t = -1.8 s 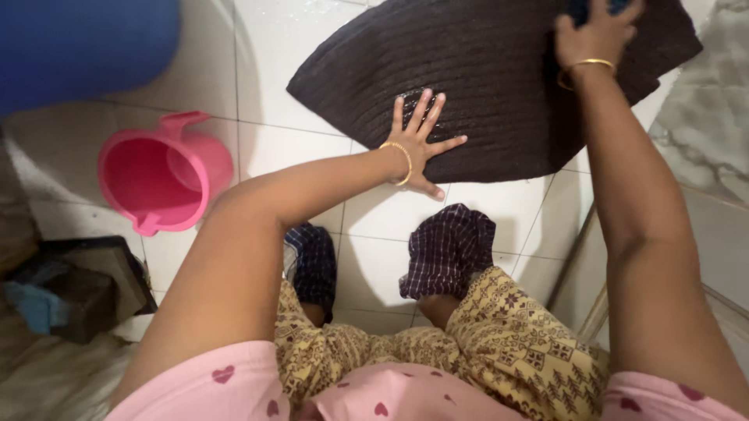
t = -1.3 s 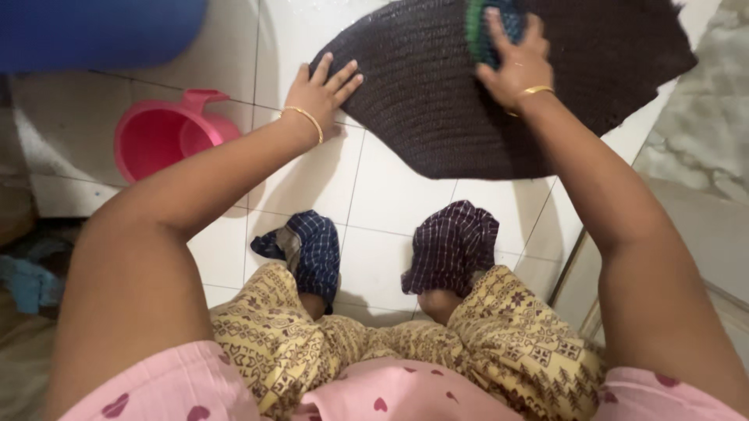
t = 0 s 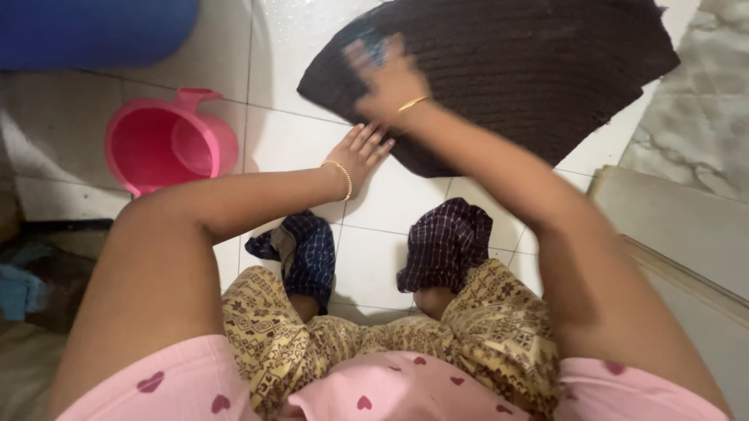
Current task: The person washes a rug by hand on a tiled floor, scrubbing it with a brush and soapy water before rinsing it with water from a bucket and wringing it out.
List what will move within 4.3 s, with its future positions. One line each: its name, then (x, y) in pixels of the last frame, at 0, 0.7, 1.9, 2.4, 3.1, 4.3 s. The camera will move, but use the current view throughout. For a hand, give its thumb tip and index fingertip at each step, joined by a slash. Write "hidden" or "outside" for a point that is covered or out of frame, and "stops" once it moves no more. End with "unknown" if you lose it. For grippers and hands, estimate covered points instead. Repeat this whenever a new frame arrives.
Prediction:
blue scrub brush with green bristles: (369, 49) (538, 38) (437, 133) (545, 145) (539, 184) (468, 188)
left hand: (363, 176)/(391, 142) (353, 117)/(357, 66) (345, 129)/(356, 72) (345, 131)/(356, 73) (341, 131)/(355, 74) (401, 199)/(420, 178)
right hand: (378, 104)/(364, 46) (503, 78)/(547, 26) (444, 172)/(431, 127) (516, 171)/(543, 120) (510, 209)/(529, 168) (469, 216)/(452, 180)

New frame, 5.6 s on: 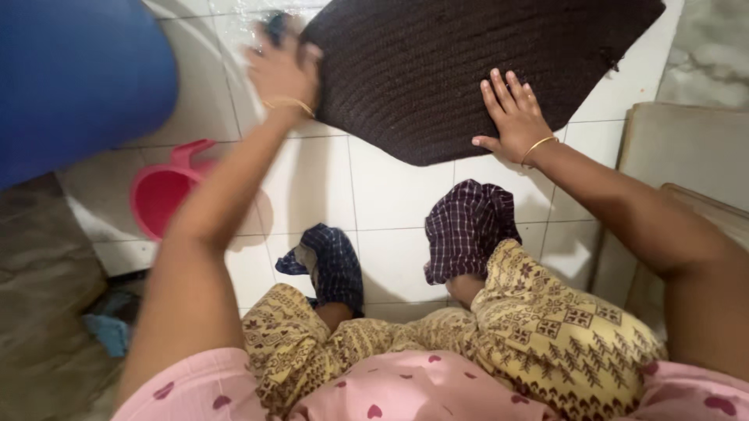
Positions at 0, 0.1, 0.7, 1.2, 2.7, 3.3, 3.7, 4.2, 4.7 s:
dark brown braided rug: (468, 64) (468, 64) (468, 64) (468, 64) (460, 31) (454, 71) (445, 70) stops
blue scrub brush with green bristles: (279, 33) (358, 79) (357, 80) (356, 47) outside (331, 70) (400, 1) (443, 32) (471, 80)
left hand: (317, 51)/(293, 10) (383, 102)/(375, 62) (386, 95)/(371, 59) (392, 63)/(375, 23) outside (369, 79)/(349, 38) (430, 34)/outside (454, 62)/(463, 21) (475, 115)/(497, 82)
right hand: (471, 144)/(484, 85) (471, 144)/(482, 85) (468, 142)/(476, 85) (468, 141)/(480, 78) (500, 122)/(518, 63) (494, 151)/(489, 103) (507, 133)/(511, 96) (518, 118)/(512, 98) (520, 124)/(506, 108)

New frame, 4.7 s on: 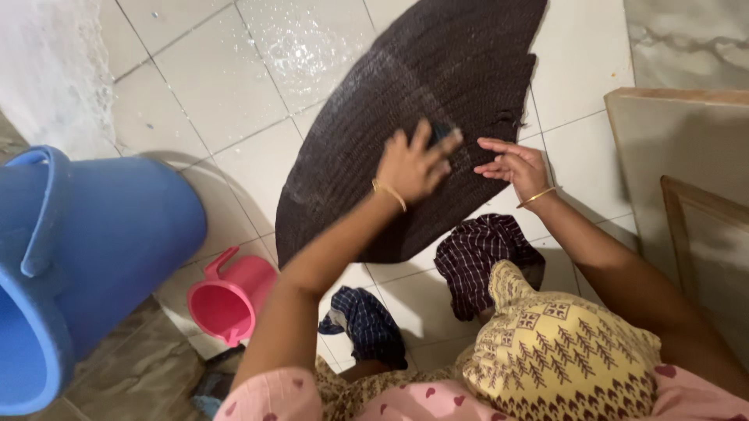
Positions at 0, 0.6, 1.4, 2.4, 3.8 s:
dark brown braided rug: (410, 131) (410, 127) (418, 115) (427, 118) (414, 120)
blue scrub brush with green bristles: (435, 138) (431, 105) hidden outside (445, 40)
left hand: (450, 167)/(460, 133) (442, 130)/(446, 93) unknown
right hand: (503, 157)/(485, 145) (504, 154)/(493, 162) (502, 163)/(496, 176) (493, 175)/(493, 182) (492, 156)/(493, 162)

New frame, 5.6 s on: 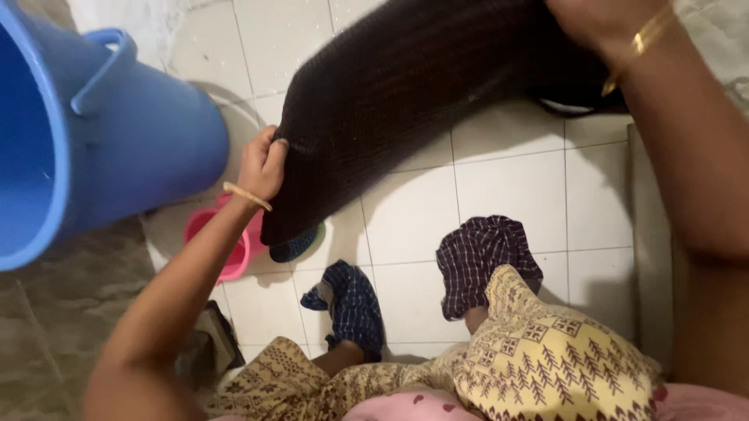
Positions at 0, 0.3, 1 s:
dark brown braided rug: (421, 88) (420, 94) (442, 92)
blue scrub brush with green bristles: (296, 242) (296, 242) (349, 179)
left hand: (280, 143)/(285, 147) (305, 120)/(296, 123) (362, 173)/(338, 150)

